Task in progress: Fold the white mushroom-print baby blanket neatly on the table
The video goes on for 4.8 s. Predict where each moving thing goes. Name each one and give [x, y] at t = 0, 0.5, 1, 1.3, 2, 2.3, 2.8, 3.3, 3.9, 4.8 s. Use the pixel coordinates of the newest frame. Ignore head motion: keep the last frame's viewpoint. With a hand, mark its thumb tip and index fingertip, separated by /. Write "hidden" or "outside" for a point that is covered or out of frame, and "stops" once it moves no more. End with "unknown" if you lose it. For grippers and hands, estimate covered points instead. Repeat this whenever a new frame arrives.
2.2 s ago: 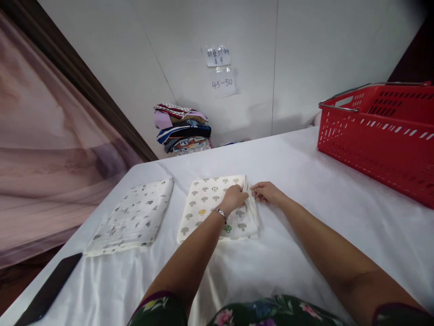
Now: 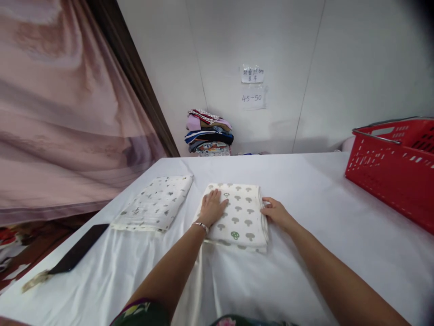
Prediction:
white mushroom-print baby blanket: [233, 215] [229, 215] [230, 216] [235, 216] [234, 217] [235, 216] [231, 217] [230, 218] [227, 219] [247, 224]
left hand: [225, 201]/[222, 193] [261, 213]/[257, 199] [259, 214]/[256, 201] [225, 205]/[219, 194] [226, 205]/[221, 195] [227, 205]/[221, 194] [213, 210]/[210, 200] [204, 245]/[208, 226] [196, 238]/[205, 220] unknown
right hand: [262, 211]/[260, 200] [263, 210]/[264, 197] [260, 200]/[264, 187] [261, 202]/[262, 189] [239, 203]/[247, 192] [240, 202]/[247, 191] [241, 216]/[246, 204] [257, 248]/[241, 233] [271, 235]/[247, 220] [266, 189]/[264, 182]

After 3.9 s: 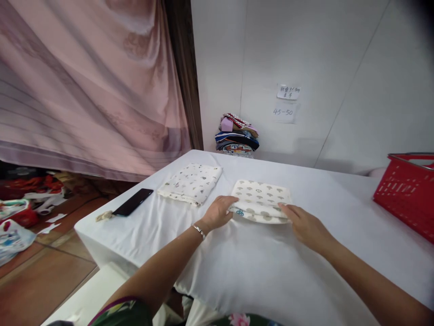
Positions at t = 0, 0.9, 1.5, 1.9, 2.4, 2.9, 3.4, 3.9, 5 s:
white mushroom-print baby blanket: [262, 201] [270, 216] [270, 202] [267, 200] [270, 201] stops
right hand: [299, 223]/[278, 206] [292, 190]/[289, 184] [306, 199]/[303, 199] [299, 205]/[299, 208] [298, 207]/[303, 212] [298, 209]/[304, 212] [300, 212]/[305, 214] [300, 214]/[307, 220] [303, 217]/[304, 224]

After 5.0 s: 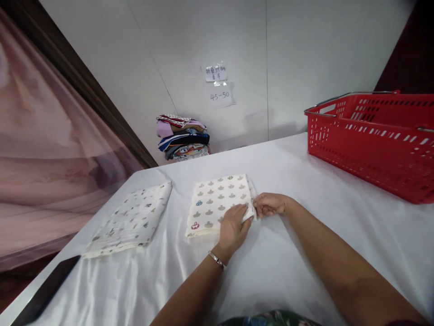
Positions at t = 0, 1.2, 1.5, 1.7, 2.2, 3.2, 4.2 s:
left hand: [249, 218]/[250, 208] [251, 224]/[253, 213] [246, 208]/[249, 206] [242, 201]/[241, 196] [248, 189]/[244, 190] [242, 190]/[243, 192] [207, 186]/[204, 183]
right hand: [254, 206]/[257, 212] [254, 208]/[261, 213] [251, 209]/[259, 211] [248, 200]/[257, 208] [250, 193]/[250, 196] [248, 196]/[249, 198] [245, 182]/[244, 182]

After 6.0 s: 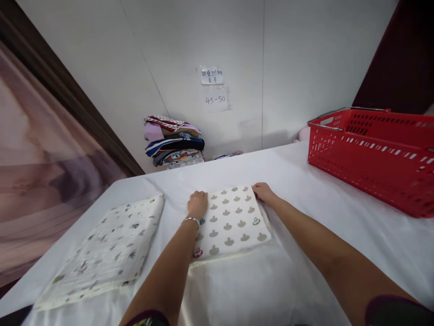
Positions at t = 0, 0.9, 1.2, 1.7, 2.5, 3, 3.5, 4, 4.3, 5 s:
left hand: [205, 193]/[206, 196] [228, 207]/[224, 197] [251, 218]/[246, 206] [257, 224]/[251, 209] [271, 244]/[264, 222] [233, 267]/[228, 240] [223, 224]/[216, 211] [224, 213]/[215, 202] [223, 213]/[214, 202] [221, 248]/[219, 230]
right hand: [251, 188]/[253, 191] [255, 206]/[256, 189] [255, 214]/[251, 194] [262, 218]/[262, 198] [266, 213]/[257, 197] [248, 233]/[245, 215] [227, 208]/[231, 192] [236, 203]/[242, 190] [233, 225]/[235, 207] [244, 249]/[237, 226]

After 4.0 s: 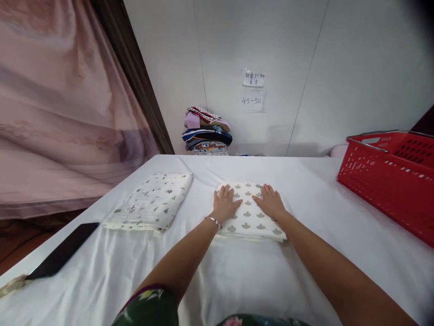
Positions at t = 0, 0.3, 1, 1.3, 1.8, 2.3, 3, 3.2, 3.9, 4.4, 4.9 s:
white mushroom-print baby blanket: [250, 210] [247, 211] [246, 212] [245, 212] [244, 209] [244, 210] [254, 253] [249, 240] stops
left hand: [241, 201]/[234, 191] [240, 202]/[233, 190] [235, 227]/[235, 213] [218, 239]/[228, 222] [239, 239]/[244, 219] [221, 228]/[232, 213] [221, 197]/[215, 182] [223, 201]/[218, 196] [221, 202]/[214, 196] stops
right hand: [254, 196]/[261, 187] [248, 213]/[252, 199] [255, 234]/[251, 215] [273, 242]/[254, 227] [275, 232]/[256, 215] [280, 233]/[259, 216] [281, 204]/[270, 189] [264, 205]/[262, 196] [266, 205]/[271, 206] [262, 203]/[265, 198] [260, 207]/[255, 196]

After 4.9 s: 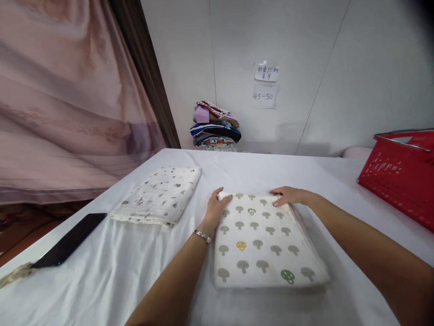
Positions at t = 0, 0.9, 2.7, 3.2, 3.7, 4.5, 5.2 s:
white mushroom-print baby blanket: [264, 239] [263, 239] [247, 204] stops
left hand: [232, 195]/[224, 189] [232, 187]/[225, 175] [240, 231]/[241, 222] [240, 228]/[241, 222] [238, 228]/[240, 223] [237, 225]/[241, 221] [238, 229]/[245, 225]
right hand: [275, 205]/[268, 194] [285, 197]/[278, 194] unknown

